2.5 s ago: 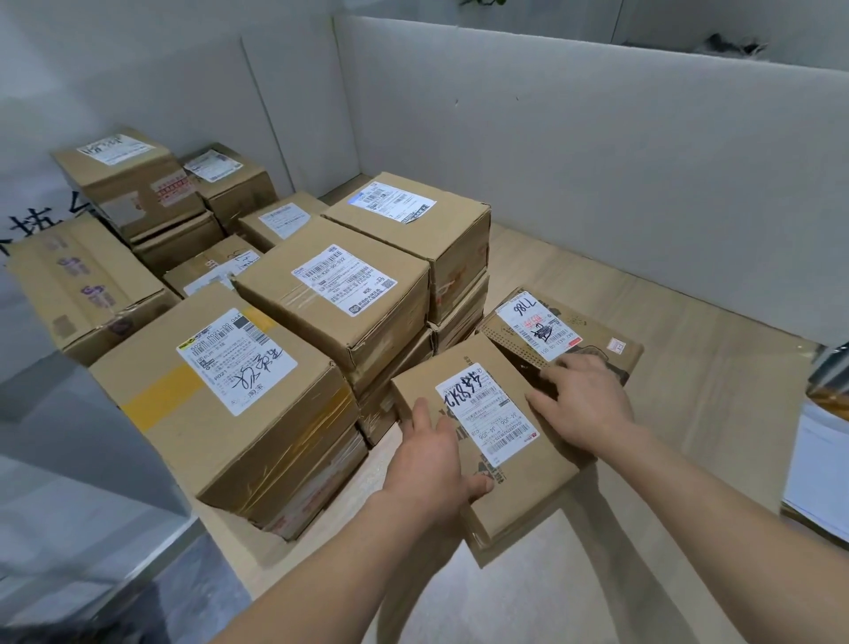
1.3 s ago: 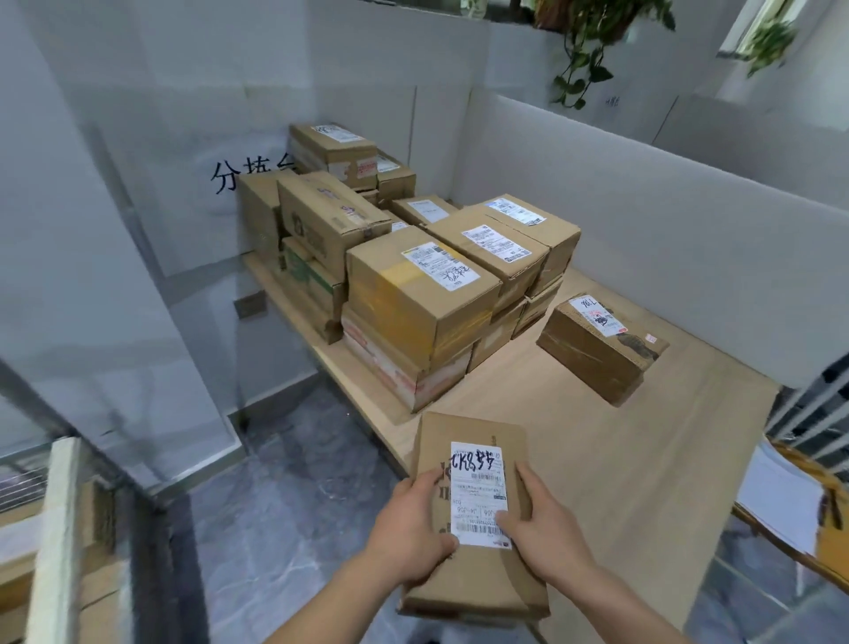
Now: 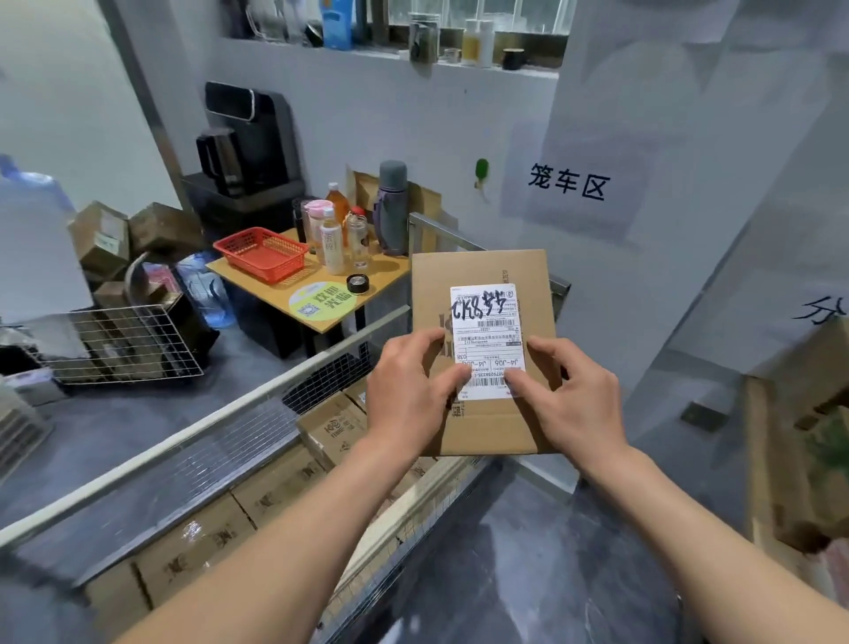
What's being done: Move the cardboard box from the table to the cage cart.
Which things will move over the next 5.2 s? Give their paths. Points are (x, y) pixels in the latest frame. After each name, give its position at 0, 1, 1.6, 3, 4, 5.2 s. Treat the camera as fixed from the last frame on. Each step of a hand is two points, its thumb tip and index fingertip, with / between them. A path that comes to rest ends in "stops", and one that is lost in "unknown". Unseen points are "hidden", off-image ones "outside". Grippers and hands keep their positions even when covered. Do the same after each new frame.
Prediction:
cardboard box with bold black handwriting on label: (483, 348) (363, 258) (366, 292) (426, 413) (431, 437) (432, 431)
left hand: (468, 365)/(444, 331) (351, 281)/(326, 239) (364, 307)/(336, 278) (424, 416)/(399, 406) (430, 453)/(410, 429) (435, 447)/(405, 418)
right hand: (509, 375)/(523, 344) (375, 272)/(389, 227) (380, 302)/(382, 262) (432, 407)/(421, 388) (442, 432)/(422, 409) (445, 430)/(423, 401)

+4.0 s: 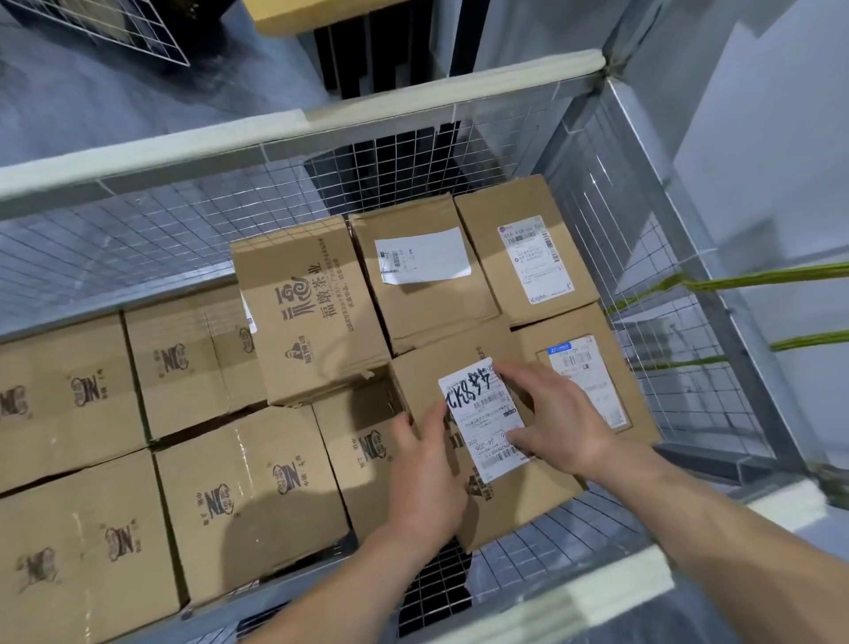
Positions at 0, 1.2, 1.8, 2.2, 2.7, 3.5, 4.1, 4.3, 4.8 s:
cardboard box with bold black handwriting on label: (484, 428) (490, 427) (479, 430) (481, 443) (475, 391) (367, 326) (370, 325) (355, 326) (324, 335)
left hand: (462, 475)/(446, 396) (478, 477)/(445, 378) (480, 468)/(444, 380) (488, 464)/(441, 374) (464, 387)/(419, 300) (322, 357)/(252, 334) (308, 351)/(237, 285) (300, 362)/(220, 286) (265, 381)/(192, 295)
right hand: (512, 432)/(496, 355) (522, 442)/(506, 346) (502, 428)/(479, 363) (483, 409)/(506, 363) (488, 340)/(521, 283) (400, 319)/(441, 228) (424, 315)/(490, 247) (408, 316)/(475, 242) (389, 333)/(426, 252)

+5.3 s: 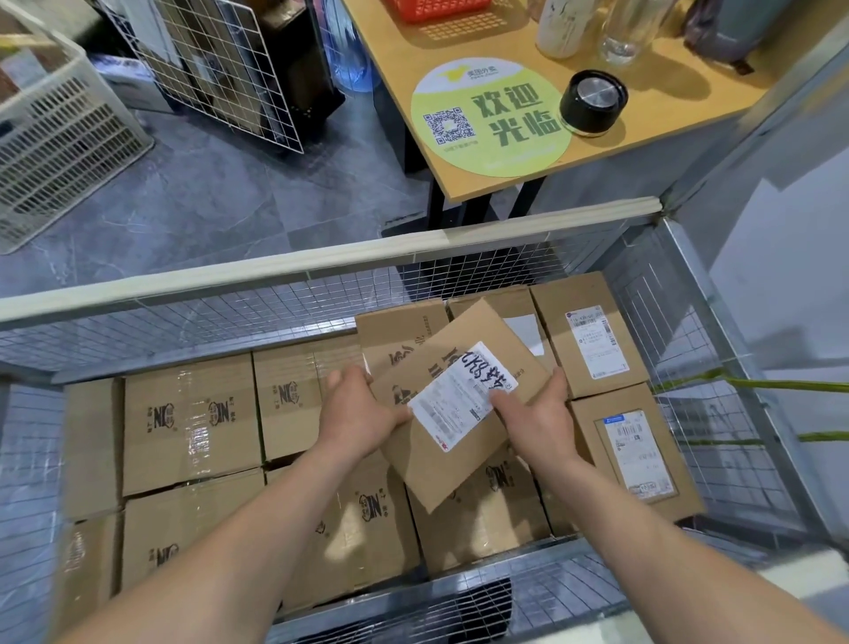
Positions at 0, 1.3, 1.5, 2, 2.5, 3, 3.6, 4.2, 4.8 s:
cardboard box with bold black handwriting on label: (458, 400) (282, 393) (300, 390) (322, 395) (322, 385) (313, 388) (360, 396) stops
left hand: (415, 407)/(373, 376) (265, 423)/(227, 395) (283, 428)/(240, 389) (294, 434)/(273, 388) (291, 420)/(271, 378) (297, 434)/(281, 406) (606, 464)/(566, 277) unknown
right hand: (489, 392)/(546, 364) (297, 415)/(315, 350) (315, 419)/(322, 359) (343, 454)/(335, 401) (334, 452)/(322, 389) (343, 438)/(337, 378) (668, 479)/(808, 362) unknown

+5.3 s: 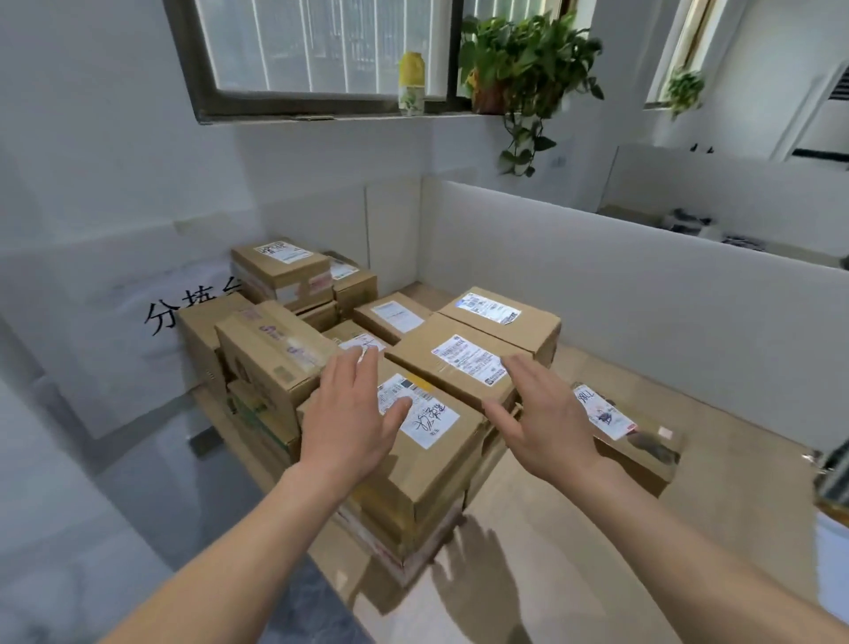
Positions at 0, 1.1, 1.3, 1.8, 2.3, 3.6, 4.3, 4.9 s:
cardboard box with yellow tape: (409, 432) (375, 434) (295, 430) hidden hidden hidden hidden hidden
left hand: (407, 391)/(372, 341) (386, 512)/(308, 449) (283, 589)/(155, 493) unknown
right hand: (485, 393)/(500, 354) (403, 476)/(427, 381) (320, 524)/(367, 382) unknown

